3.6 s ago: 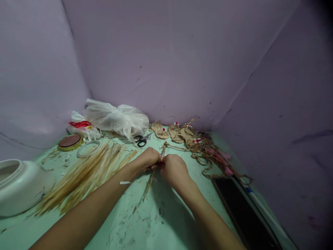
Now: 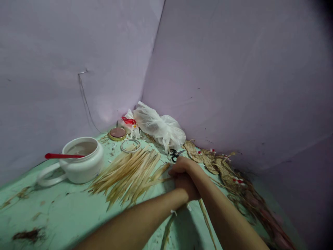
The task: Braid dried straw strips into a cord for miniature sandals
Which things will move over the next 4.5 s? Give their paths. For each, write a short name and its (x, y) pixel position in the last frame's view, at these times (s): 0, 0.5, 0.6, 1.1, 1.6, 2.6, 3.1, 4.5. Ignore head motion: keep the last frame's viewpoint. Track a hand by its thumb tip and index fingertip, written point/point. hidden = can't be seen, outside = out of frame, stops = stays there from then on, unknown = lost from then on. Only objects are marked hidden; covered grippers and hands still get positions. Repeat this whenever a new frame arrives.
dried straw strip: (159, 174) (160, 173) (162, 174) (271, 229) (217, 201) hidden hidden hidden
right hand: (173, 175)/(176, 171) (173, 174)/(172, 170) (171, 169)/(171, 165) (231, 175)/(232, 177) (206, 187)/(207, 191) (202, 187)/(199, 191) (203, 189)/(201, 190) (205, 189)/(204, 193)

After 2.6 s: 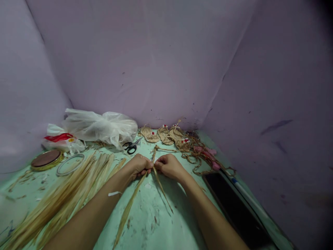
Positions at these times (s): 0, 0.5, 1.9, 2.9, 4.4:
right hand: (156, 165)/(156, 169) (157, 166)/(156, 168) (158, 166)/(157, 169) (155, 176)/(153, 176) (158, 171)/(156, 173)

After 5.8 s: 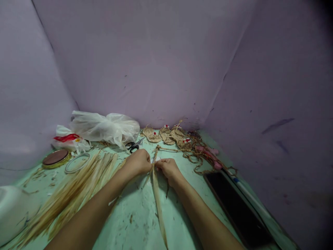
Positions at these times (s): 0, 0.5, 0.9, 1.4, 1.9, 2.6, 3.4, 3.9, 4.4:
braided straw cord with loose ends: (154, 163) (155, 157) (156, 162) (154, 163) (156, 164) (157, 165) (156, 165) (156, 162) (157, 156)
left hand: (150, 166)/(147, 168) (161, 179)/(162, 177) (160, 167)/(160, 165) (154, 169)/(152, 170) (155, 171)/(153, 170) (156, 169)/(154, 170) (155, 171)/(155, 174) (157, 174)/(157, 175) (160, 174)/(158, 174)
right hand: (156, 165)/(157, 169) (157, 166)/(157, 167) (156, 166)/(157, 166) (158, 166)/(155, 171) (159, 172)/(159, 173) (171, 157)/(169, 158) (159, 170)/(161, 172) (159, 170)/(159, 171) (158, 170)/(157, 169)

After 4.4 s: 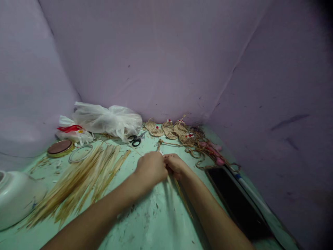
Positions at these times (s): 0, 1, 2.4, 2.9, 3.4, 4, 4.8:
braided straw cord with loose ends: (159, 149) (158, 161) (157, 156) (158, 164) (159, 163) (160, 162) (158, 158)
left hand: (162, 167)/(160, 167) (157, 166)/(155, 164) (157, 168)/(156, 169) (155, 161)/(154, 165) (162, 168)/(160, 171) (159, 170)/(159, 171) (158, 167)/(157, 168)
right hand: (159, 163)/(158, 162) (164, 168)/(163, 168) (160, 166)/(159, 166) (162, 169)/(161, 168) (161, 169)/(160, 168) (164, 171)/(164, 171) (161, 164)/(159, 167)

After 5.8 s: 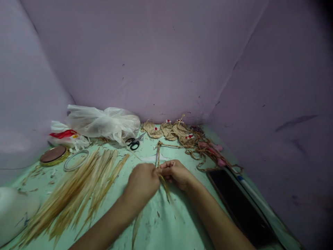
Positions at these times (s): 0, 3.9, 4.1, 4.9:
dried straw strip: (116, 172) (194, 190) (175, 190) (166, 178)
right hand: (159, 173)/(160, 171) (173, 159)/(170, 157) (166, 171)/(162, 167) (162, 175)/(160, 175)

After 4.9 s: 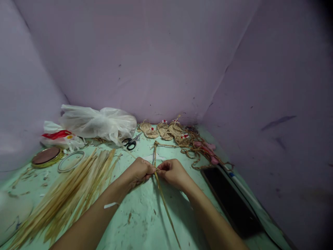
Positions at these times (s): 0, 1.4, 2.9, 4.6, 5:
left hand: (156, 170)/(151, 175) (155, 172)/(158, 176) (155, 175)/(151, 178) (158, 173)/(156, 178) (160, 168)/(160, 173)

